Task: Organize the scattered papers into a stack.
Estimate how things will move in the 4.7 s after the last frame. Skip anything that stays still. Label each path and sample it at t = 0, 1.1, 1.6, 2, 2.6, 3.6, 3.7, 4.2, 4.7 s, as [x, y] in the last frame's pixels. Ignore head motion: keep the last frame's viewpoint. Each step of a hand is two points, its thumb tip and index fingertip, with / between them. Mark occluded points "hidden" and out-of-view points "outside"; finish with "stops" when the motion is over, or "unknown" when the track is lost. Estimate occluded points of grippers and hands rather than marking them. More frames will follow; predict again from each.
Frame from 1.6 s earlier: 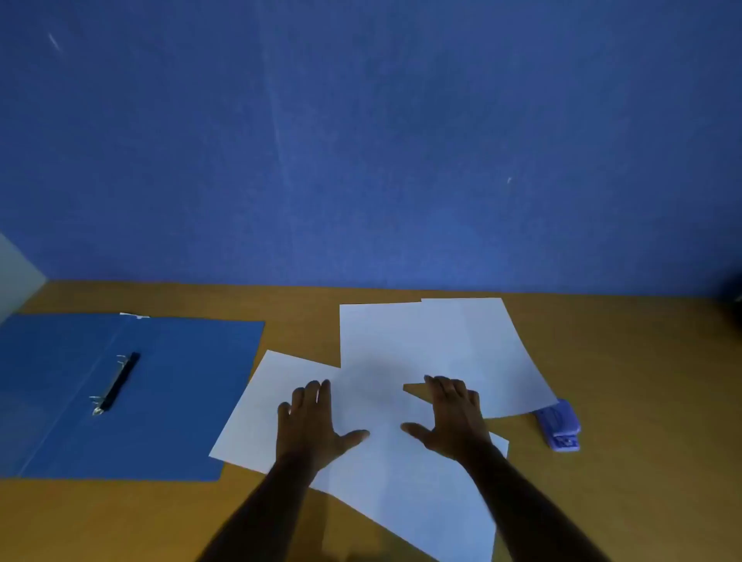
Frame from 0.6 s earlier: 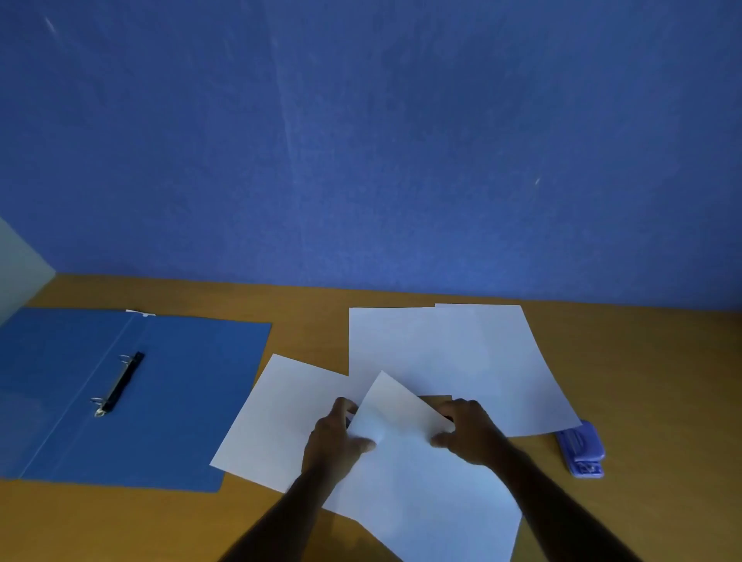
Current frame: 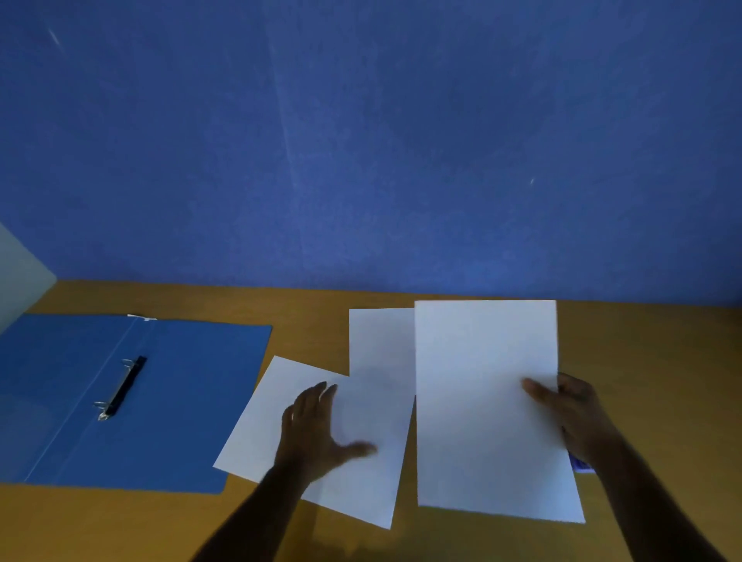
white paper sheet: [492, 408] [513, 375] [452, 519] hidden hidden hidden hidden hidden hidden
white paper sheet: [319, 435] [345, 424] [396, 441] [394, 435] [389, 416] [378, 363] [379, 362] [382, 379] [388, 413]
white paper sheet: [383, 345] [383, 345] [383, 345] [383, 345] [383, 345] [456, 338] [455, 338] [425, 320] [389, 342]
left hand: [377, 440]/[338, 383] [357, 395]/[360, 376] [387, 335]/[387, 365] [358, 333]/[353, 349] [363, 372]/[336, 347] [349, 355]/[332, 343] [350, 354]/[333, 341] [347, 358]/[344, 346] [335, 319]/[351, 325]
right hand: [524, 386]/[518, 386] [547, 376]/[540, 373] [452, 392]/[438, 393] [451, 400]/[438, 403] [440, 388]/[425, 385] [455, 379]/[498, 375] [457, 379]/[495, 375] [479, 349]/[480, 345] [458, 374]/[459, 376]

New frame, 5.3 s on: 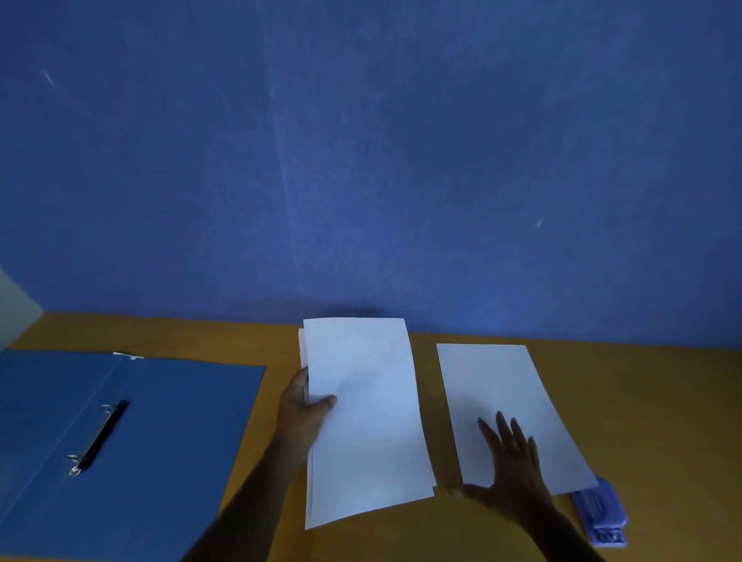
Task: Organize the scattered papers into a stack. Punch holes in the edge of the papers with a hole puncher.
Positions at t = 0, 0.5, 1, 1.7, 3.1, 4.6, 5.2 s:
white paper sheet: [364, 417] [375, 437] hidden hidden hidden hidden hidden
white paper sheet: [506, 411] [502, 413] [384, 418] hidden hidden hidden hidden
stack of white papers: hidden hidden hidden [416, 422] [413, 394] [412, 408] [454, 465]
left hand: [338, 399]/[328, 370] [341, 402]/[342, 374] [373, 386]/[364, 373] [391, 405]/[390, 379] [373, 355]/[357, 335] [373, 395]/[355, 368] [416, 449]/[389, 423]
right hand: [451, 487]/[476, 422] [477, 436]/[478, 436] [373, 499]/[373, 443] [450, 417]/[461, 380] [467, 370]/[485, 344] [452, 412]/[449, 405] [540, 465]/[535, 464]

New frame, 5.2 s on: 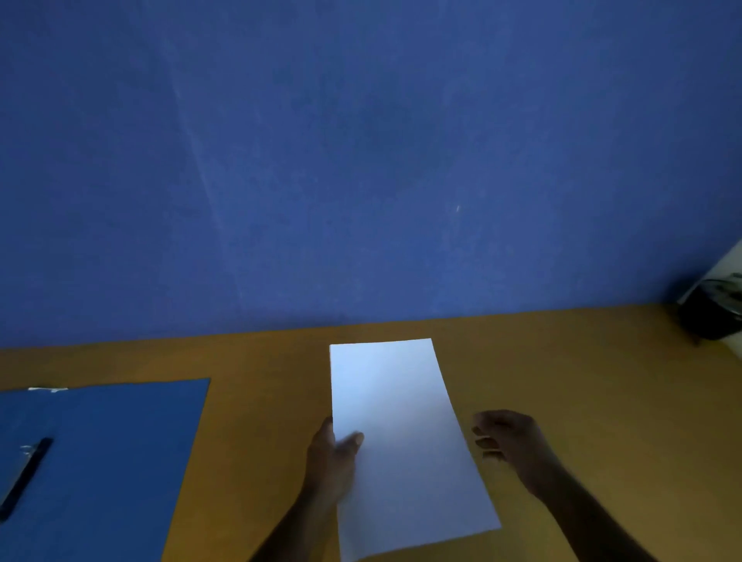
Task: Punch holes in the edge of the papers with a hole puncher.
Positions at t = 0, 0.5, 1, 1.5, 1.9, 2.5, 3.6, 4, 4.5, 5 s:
stack of white papers: [403, 440] [455, 462] [474, 473] [480, 473] [486, 477] [484, 476] [488, 477] stops
left hand: [366, 432]/[340, 412] [422, 448]/[393, 434] [439, 460]/[415, 443] [446, 458]/[420, 442] stops
right hand: [479, 426]/[474, 426] [549, 449]/[552, 452] [542, 452]/[549, 461] [542, 451]/[547, 457] [542, 452]/[546, 456] [541, 451]/[546, 456] [544, 400]/[552, 416] [539, 405]/[552, 410] [541, 410]/[553, 408] [534, 408]/[555, 415]

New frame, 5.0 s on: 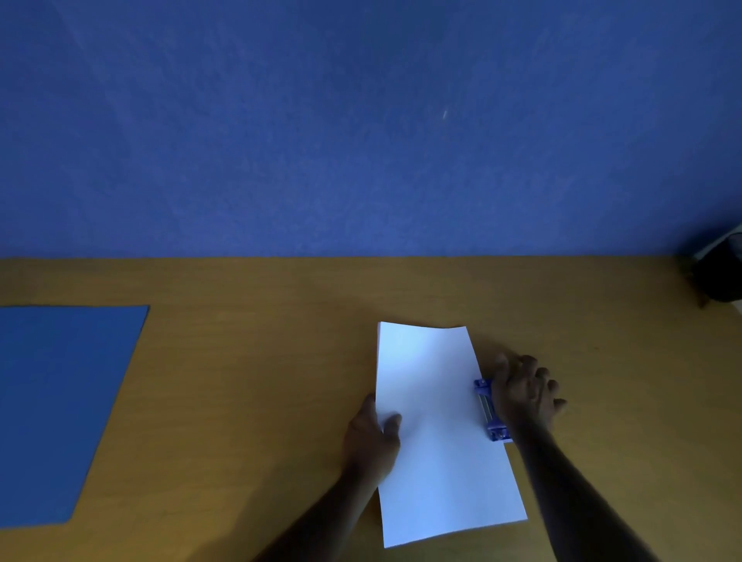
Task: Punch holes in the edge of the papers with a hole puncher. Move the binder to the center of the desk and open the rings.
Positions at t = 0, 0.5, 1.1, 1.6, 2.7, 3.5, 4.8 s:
stack of white papers: [441, 426] [438, 431] [392, 422] [403, 400] [398, 415] [405, 430] [404, 426]
left hand: [398, 411]/[372, 394] [398, 410]/[373, 393] [357, 405]/[333, 383] [396, 362]/[348, 336] [357, 375]/[362, 377] [364, 400]/[342, 368] [118, 396]/[95, 364]
right hand: [503, 363]/[525, 370] [478, 398]/[501, 400] [464, 387]/[490, 366] [434, 370]/[461, 401] [448, 410]/[445, 398] [444, 444]/[461, 401] [342, 416]/[371, 376]

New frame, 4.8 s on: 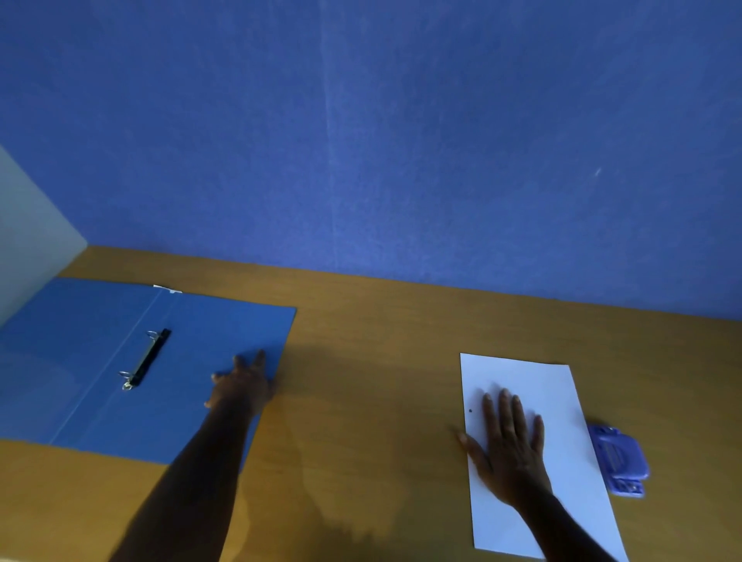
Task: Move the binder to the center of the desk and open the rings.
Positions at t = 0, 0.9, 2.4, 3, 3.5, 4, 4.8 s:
blue ring binder: [137, 370] [138, 369] [333, 407] [352, 413] stops
left hand: [275, 379]/[258, 349] [268, 374]/[265, 347] [436, 382]/[413, 344] [373, 463]/[360, 368] stops
right hand: [466, 434]/[488, 402] [465, 435]/[487, 403] [483, 473]/[487, 466] [506, 480]/[531, 485] [376, 449]/[404, 360] [367, 438]/[390, 347] [376, 419]/[391, 347]

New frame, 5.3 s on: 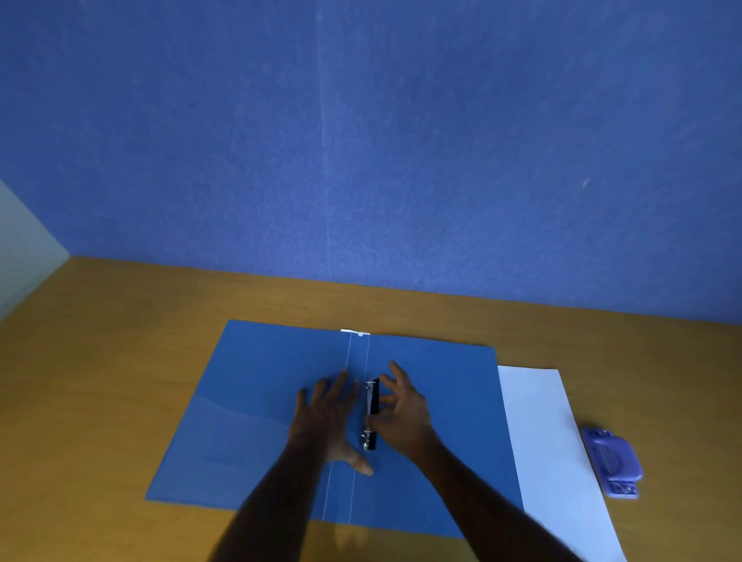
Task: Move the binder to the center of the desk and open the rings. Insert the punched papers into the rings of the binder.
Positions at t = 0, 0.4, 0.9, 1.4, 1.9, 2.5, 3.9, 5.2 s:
left hand: [368, 472]/[355, 376] [370, 473]/[347, 375] [369, 470]/[359, 372] [369, 447]/[371, 376] [368, 444]/[371, 381] [361, 442]/[366, 382] [460, 503]/[461, 442] [461, 504]/[461, 443]
right hand: [368, 421]/[391, 363] [355, 424]/[374, 382] [374, 440]/[386, 378] [369, 438]/[374, 378] [372, 437]/[375, 376] [378, 439]/[379, 380] [552, 481]/[593, 473] [550, 465]/[577, 476]

